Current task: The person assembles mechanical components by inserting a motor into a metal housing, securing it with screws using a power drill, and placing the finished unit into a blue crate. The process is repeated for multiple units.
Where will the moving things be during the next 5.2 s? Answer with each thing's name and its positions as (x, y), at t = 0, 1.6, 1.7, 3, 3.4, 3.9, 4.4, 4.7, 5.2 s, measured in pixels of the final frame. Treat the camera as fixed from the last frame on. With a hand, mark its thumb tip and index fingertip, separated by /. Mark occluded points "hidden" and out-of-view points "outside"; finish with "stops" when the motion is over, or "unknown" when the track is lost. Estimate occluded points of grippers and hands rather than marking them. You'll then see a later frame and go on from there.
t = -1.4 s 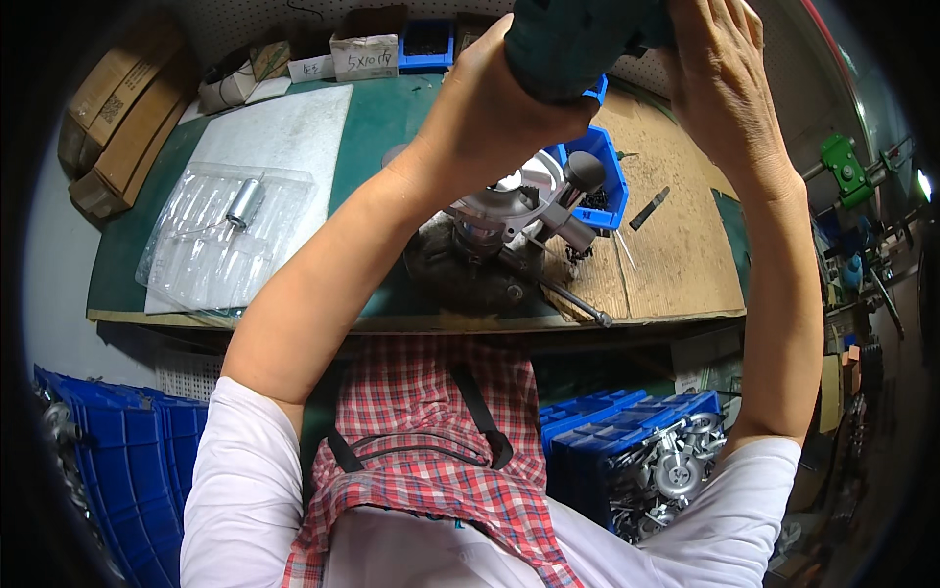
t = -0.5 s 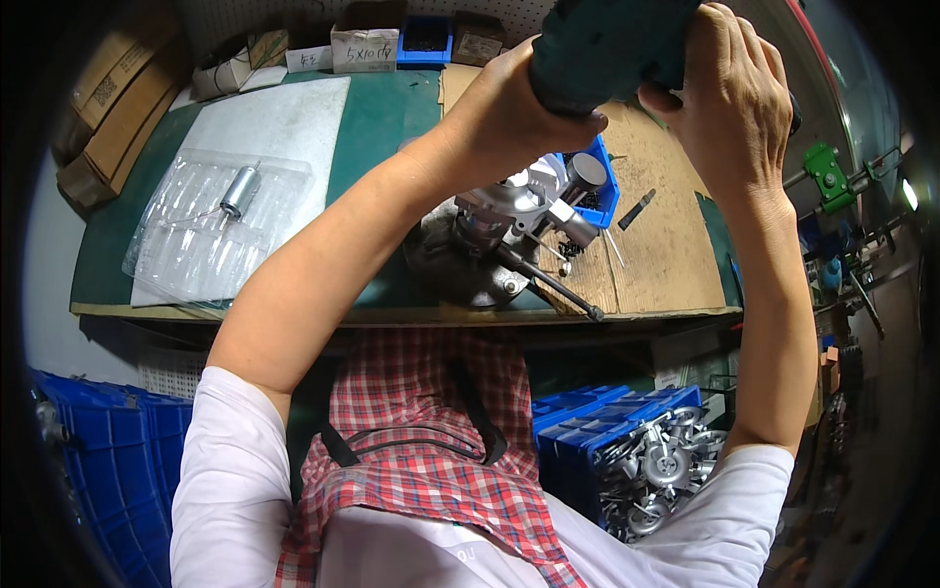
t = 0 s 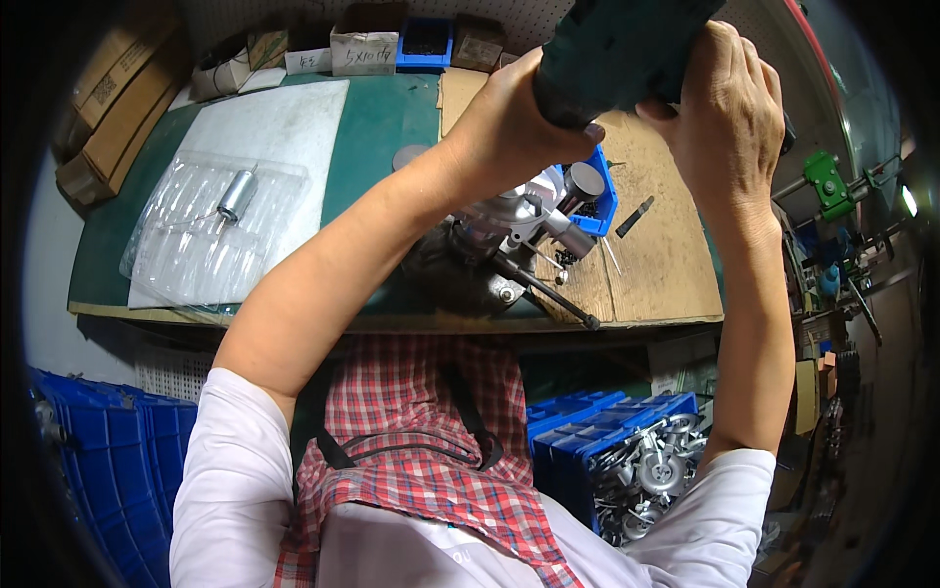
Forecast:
teal cordless drill: (634, 56) (656, 263) stops
round silver metal housing: (511, 203) (511, 203) (511, 203) (479, 178) (490, 184) (528, 243) (634, 399) (724, 512) (654, 532)
left hand: (596, 142)/(582, 91) (491, 211)/(513, 204) (480, 225)/(503, 224) (490, 211)/(487, 194) (503, 224)/(507, 206) (518, 283)/(529, 229) (539, 453)/(554, 391) (487, 381)/(486, 294) (441, 315)/(438, 252)
right hand: (658, 93)/(688, 22) (651, 282)/(655, 259) (640, 283)/(643, 269) (387, 383)/(390, 404) (450, 385)/(443, 401) (490, 391)/(485, 393) (601, 421)/(640, 395) (692, 508)/(711, 507) (639, 531)/(646, 515)

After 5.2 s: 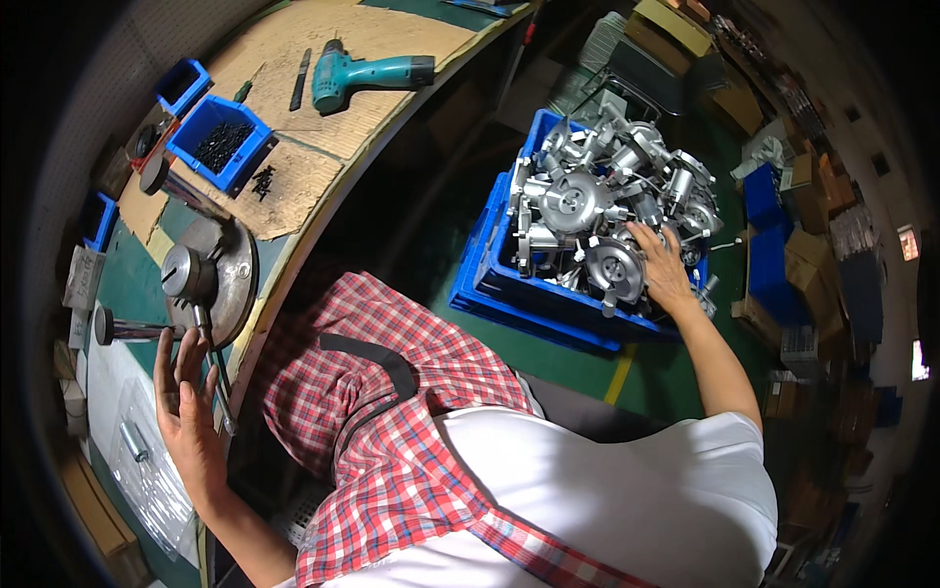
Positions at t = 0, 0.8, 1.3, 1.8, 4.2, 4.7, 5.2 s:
round silver metal housing: (651, 253) (651, 242) (646, 246) (575, 207) hidden hidden hidden
left hand: (179, 375)/(170, 330) (178, 376)/(175, 340) (174, 374)/(171, 342) (155, 395)/(142, 367) unknown
right hand: (639, 263)/(626, 245) (634, 271)/(639, 245) (621, 278)/(622, 262) (474, 176)/(467, 162) unknown

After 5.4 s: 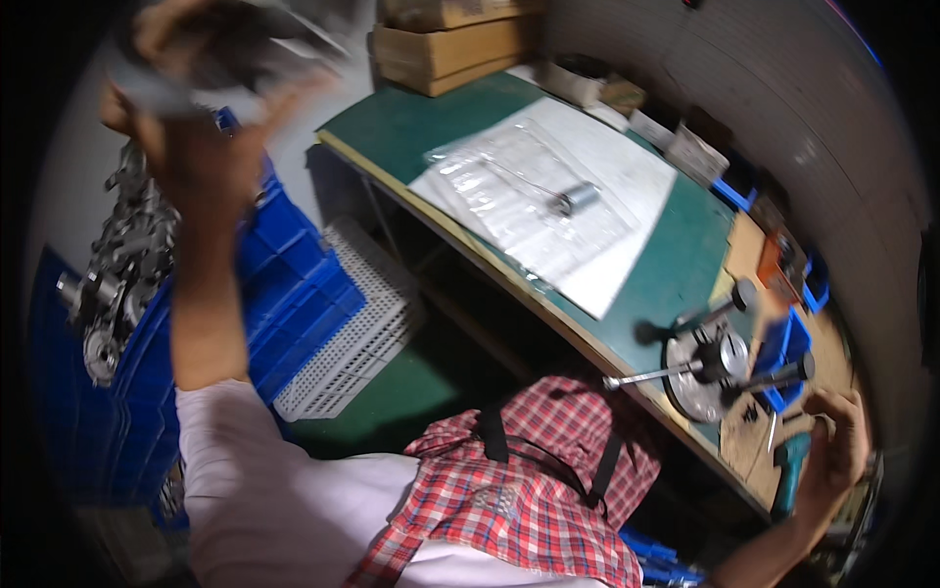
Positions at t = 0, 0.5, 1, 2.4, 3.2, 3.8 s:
round silver metal housing: (220, 51) (624, 408) (564, 419) (632, 447) (632, 447) (609, 467)
cylindrical silver motor: (576, 198) (576, 198) (568, 191) (694, 445) (590, 429) (597, 432)
left hand: (299, 84)/(203, 20) (574, 445)/(617, 408) (571, 209)/(555, 172) (657, 474)/(681, 401) (583, 461)/(606, 408) (616, 417)/(610, 391)
right hand: (815, 422)/(822, 397) (616, 451)/(662, 411) (566, 449)/(586, 413) (689, 476)/(737, 440) (612, 463)/(635, 434) (576, 449)/(613, 431)

